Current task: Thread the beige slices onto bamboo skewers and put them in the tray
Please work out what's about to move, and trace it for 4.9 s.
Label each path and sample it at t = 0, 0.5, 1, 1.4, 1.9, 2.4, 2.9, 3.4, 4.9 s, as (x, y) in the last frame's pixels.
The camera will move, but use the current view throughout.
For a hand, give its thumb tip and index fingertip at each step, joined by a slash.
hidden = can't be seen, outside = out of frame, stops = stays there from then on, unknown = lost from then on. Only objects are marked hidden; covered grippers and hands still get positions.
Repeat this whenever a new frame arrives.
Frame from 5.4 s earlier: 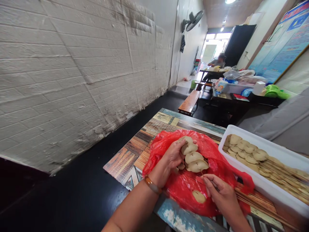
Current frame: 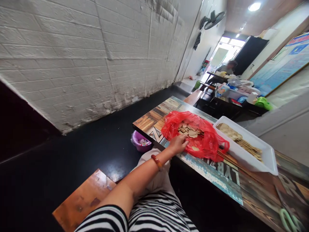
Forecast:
thin bamboo skewer: hidden hidden hidden hidden (241, 160) (202, 155) (199, 154) (201, 158) (195, 143)
left hand: (188, 142)/(189, 139) (189, 145)/(190, 141) (188, 143)/(191, 139) (189, 141)/(191, 139) (190, 141)/(191, 139) (197, 150)/(195, 151) (192, 150)/(188, 153) (196, 154)/(191, 157) (190, 137)/(186, 140)

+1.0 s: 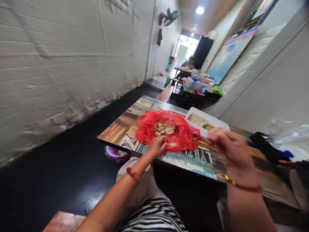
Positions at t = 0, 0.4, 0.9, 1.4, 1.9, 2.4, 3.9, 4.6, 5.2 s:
thin bamboo skewer: hidden hidden (210, 145) (180, 152) (177, 152) (179, 156) (171, 144) (177, 144) (176, 142)
left hand: (166, 144)/(168, 139) (167, 142)/(168, 139) (167, 142)/(168, 139) (174, 150)/(172, 151) (170, 151)/(167, 154) (174, 154)/(170, 158) (165, 140)/(162, 144) (148, 129)/(149, 128) (154, 125)/(155, 126)
right hand: (208, 136)/(205, 131) (202, 145)/(199, 141) (215, 147)/(212, 145) (180, 153)/(180, 156) (178, 155)/(181, 157) (181, 158)/(183, 160) (172, 145)/(167, 144) (169, 135)/(165, 136) (171, 132)/(166, 132)

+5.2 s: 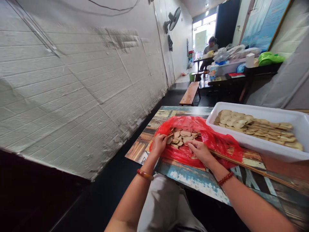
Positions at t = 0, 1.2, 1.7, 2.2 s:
large oval beige slice: hidden (179, 147) (183, 133) (183, 133)
left hand: (168, 138)/(169, 139) (175, 145)/(175, 147) (180, 134)/(182, 134) (184, 135)/(184, 135)
right hand: (188, 144)/(184, 144) (186, 140)/(187, 136) (190, 137)/(191, 137) (192, 133)/(192, 138)

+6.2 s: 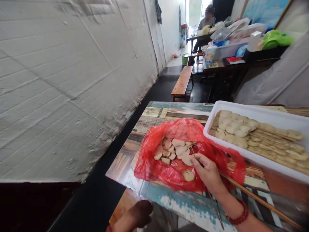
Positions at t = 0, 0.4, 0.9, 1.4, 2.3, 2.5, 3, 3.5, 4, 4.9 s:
thin bamboo skewer: (205, 182) (215, 196) (209, 187) (201, 197) (196, 194) (197, 192) (198, 191) (199, 190) (196, 193) (195, 192)
large oval beige slice: (188, 159) (189, 165) (180, 158) (181, 156) (180, 157) (181, 156) (181, 157) (183, 158) (182, 159) (183, 161)
orange-brown wooden bench: (123, 208) (121, 211) (118, 216) stops
left hand: (157, 218)/(158, 208) (176, 166)/(177, 155) (183, 165)/(185, 156) (181, 160)/(184, 153) (181, 162)/(181, 156) (181, 161)/(180, 154) (182, 161)/(183, 155) (186, 164)/(185, 158) (181, 163)/(181, 155) (181, 162)/(181, 155)
right hand: (192, 163)/(190, 165) (195, 165)/(192, 165) (199, 166)/(195, 155) (190, 178)/(185, 171) (188, 176)/(183, 166) (188, 176)/(184, 165) (189, 175)/(184, 165) (190, 174)/(185, 166) (189, 177)/(184, 170) (188, 177)/(185, 171)

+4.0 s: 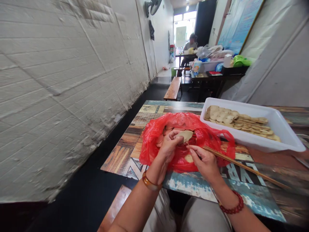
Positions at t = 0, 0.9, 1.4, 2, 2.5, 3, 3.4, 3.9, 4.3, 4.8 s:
thin bamboo skewer: (198, 164) (197, 163) (197, 163) (197, 163) (197, 164) (197, 164) (197, 163) (195, 162) (195, 160) (200, 143)
large oval beige slice: (184, 136) (185, 138) (185, 139) (186, 140) (187, 139) (187, 139) (187, 139) (183, 137) (185, 138) (189, 129)
left hand: (184, 137)/(182, 134) (184, 137)/(182, 134) (184, 138)/(183, 135) (185, 138)/(184, 135) (185, 139)/(184, 135) (185, 139)/(182, 137) (185, 137)/(184, 135) (181, 135)/(184, 136) (185, 136)/(186, 137) (180, 132)/(181, 131)
right hand: (191, 151)/(186, 148) (190, 151)/(186, 149) (190, 151)/(187, 150) (190, 150)/(187, 148) (189, 150)/(186, 149) (189, 149)/(188, 153) (189, 147)/(189, 153) (188, 150)/(188, 156) (188, 148)/(187, 153) (192, 136)/(191, 142)

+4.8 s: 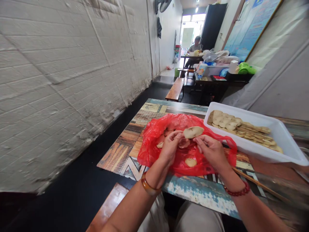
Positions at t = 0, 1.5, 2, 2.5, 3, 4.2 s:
thin bamboo skewer: (204, 148) (203, 149) (195, 153) stops
large oval beige slice: (193, 132) (194, 135) (188, 141) stops
left hand: (184, 135)/(184, 134) (182, 130)/(179, 130) (180, 127)/(179, 127) (181, 128)/(179, 126) (182, 129)/(180, 127) (184, 131)/(182, 129)
right hand: (196, 140)/(195, 146) (198, 142)/(195, 146) (191, 147)/(190, 153) stops

